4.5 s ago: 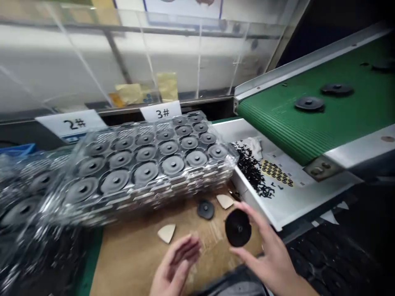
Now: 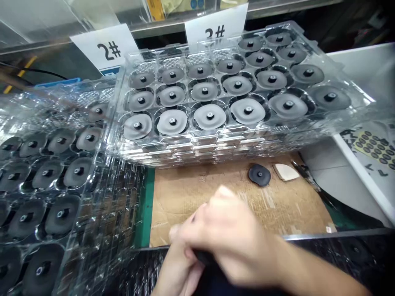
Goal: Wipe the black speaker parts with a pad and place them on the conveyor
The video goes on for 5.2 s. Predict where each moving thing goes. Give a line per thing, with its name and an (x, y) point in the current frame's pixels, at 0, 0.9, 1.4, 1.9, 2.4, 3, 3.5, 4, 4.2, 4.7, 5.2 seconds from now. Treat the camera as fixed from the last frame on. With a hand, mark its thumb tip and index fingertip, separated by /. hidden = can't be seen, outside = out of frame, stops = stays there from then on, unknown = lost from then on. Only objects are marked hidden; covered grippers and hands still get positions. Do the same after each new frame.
black speaker part: (204, 253) (203, 263) (200, 276) (198, 260) (188, 245) (179, 222) (188, 224) (185, 232) (180, 234) (179, 230) (191, 248)
cream triangular wiping pad: hidden (187, 250) outside (214, 285) (210, 246) (214, 207) (207, 225) (199, 228) (197, 253) (208, 220) (182, 295)
left hand: (188, 240)/(200, 206) (195, 257)/(193, 226) (208, 282)/(200, 236) (201, 272)/(186, 228) (192, 260)/(177, 217) (167, 232)/(174, 205) (186, 236)/(179, 206) (187, 251)/(175, 213) (183, 251)/(172, 213) (173, 252)/(169, 212) (187, 267)/(184, 223)
right hand: (200, 223)/(187, 227) (203, 271)/(185, 260) outside outside/(215, 282) (218, 266)/(200, 255) (217, 210)/(208, 205) (219, 237)/(207, 223) (207, 248)/(192, 239) (201, 251)/(187, 246) (212, 219)/(204, 214) (196, 295)/(175, 283)

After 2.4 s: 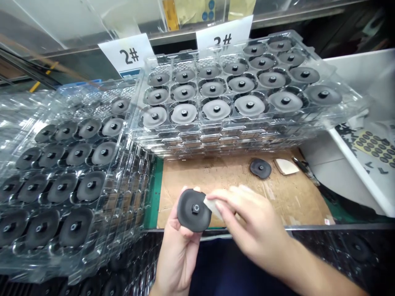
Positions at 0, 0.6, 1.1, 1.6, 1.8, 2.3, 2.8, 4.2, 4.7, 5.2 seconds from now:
black speaker part: (194, 210) (187, 197) (194, 198) (192, 203) (188, 205) (187, 201) (196, 216) (212, 226) (208, 240) (194, 219)
cream triangular wiping pad: (214, 207) (217, 188) (211, 197) (205, 197) (202, 216) (211, 201) (191, 235) (201, 244) (205, 215) (183, 204)
left hand: (198, 219)/(185, 190) (177, 202)/(182, 184) (192, 205)/(187, 185) (194, 215)/(183, 190) (190, 215)/(181, 189) (182, 214)/(178, 188) (193, 227)/(191, 198) (210, 243)/(221, 213) (193, 244)/(200, 223) unknown
right hand: (220, 221)/(205, 213) (220, 190)/(212, 187) (221, 206)/(211, 195) (210, 212)/(199, 206) (206, 215)/(194, 211) (215, 201)/(208, 197) (202, 235)/(185, 228) (232, 234)/(209, 225) (212, 228)/(193, 229) (205, 212)/(187, 209)

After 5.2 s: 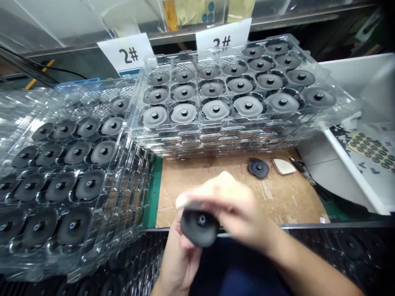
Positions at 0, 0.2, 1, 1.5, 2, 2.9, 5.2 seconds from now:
black speaker part: (195, 217) (190, 209) (195, 215) (200, 225) (215, 236) (206, 211) (205, 260)
cream triangular wiping pad: (184, 201) (214, 197) (195, 238) (223, 196) (199, 208) (248, 201) (179, 241)
right hand: (206, 210)/(188, 207) (217, 193)/(209, 190) (209, 231)/(193, 222) (227, 194)/(217, 190) (234, 224)/(212, 214) (254, 202)/(244, 189) (207, 234)/(189, 239)

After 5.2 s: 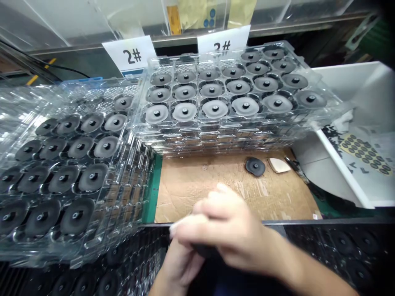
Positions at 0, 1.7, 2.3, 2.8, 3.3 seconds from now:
black speaker part: (202, 246) (202, 244) (184, 230) (193, 215) (200, 232)
cream triangular wiping pad: (179, 226) hidden (205, 194) stops
left hand: (190, 228)/(201, 201) (199, 222)/(205, 202) (161, 230)/(188, 208) (202, 229)/(164, 196) (212, 249)/(193, 207)
right hand: (205, 219)/(188, 224) (199, 233)/(181, 240) (210, 193)/(199, 190) (219, 199)/(214, 196) (213, 238)/(206, 228)

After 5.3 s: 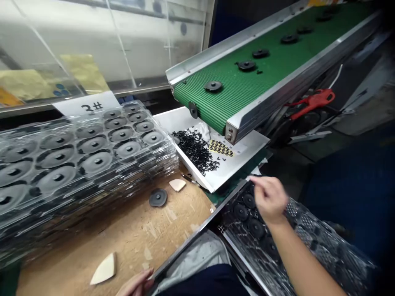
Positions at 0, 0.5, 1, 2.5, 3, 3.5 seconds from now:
cream triangular wiping pad: (104, 270) (104, 270) (104, 270) outside outside outside
black speaker part: (193, 109) (190, 110) (127, 261) outside outside hidden
right hand: (253, 178)/(252, 176) (171, 107)/(171, 106) (112, 250)/(107, 263) outside outside outside

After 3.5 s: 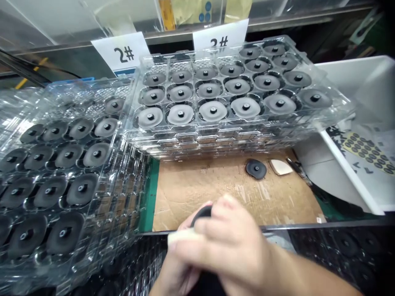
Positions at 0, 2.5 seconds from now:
right hand: (203, 229)/(185, 226) (221, 248)/(197, 258)

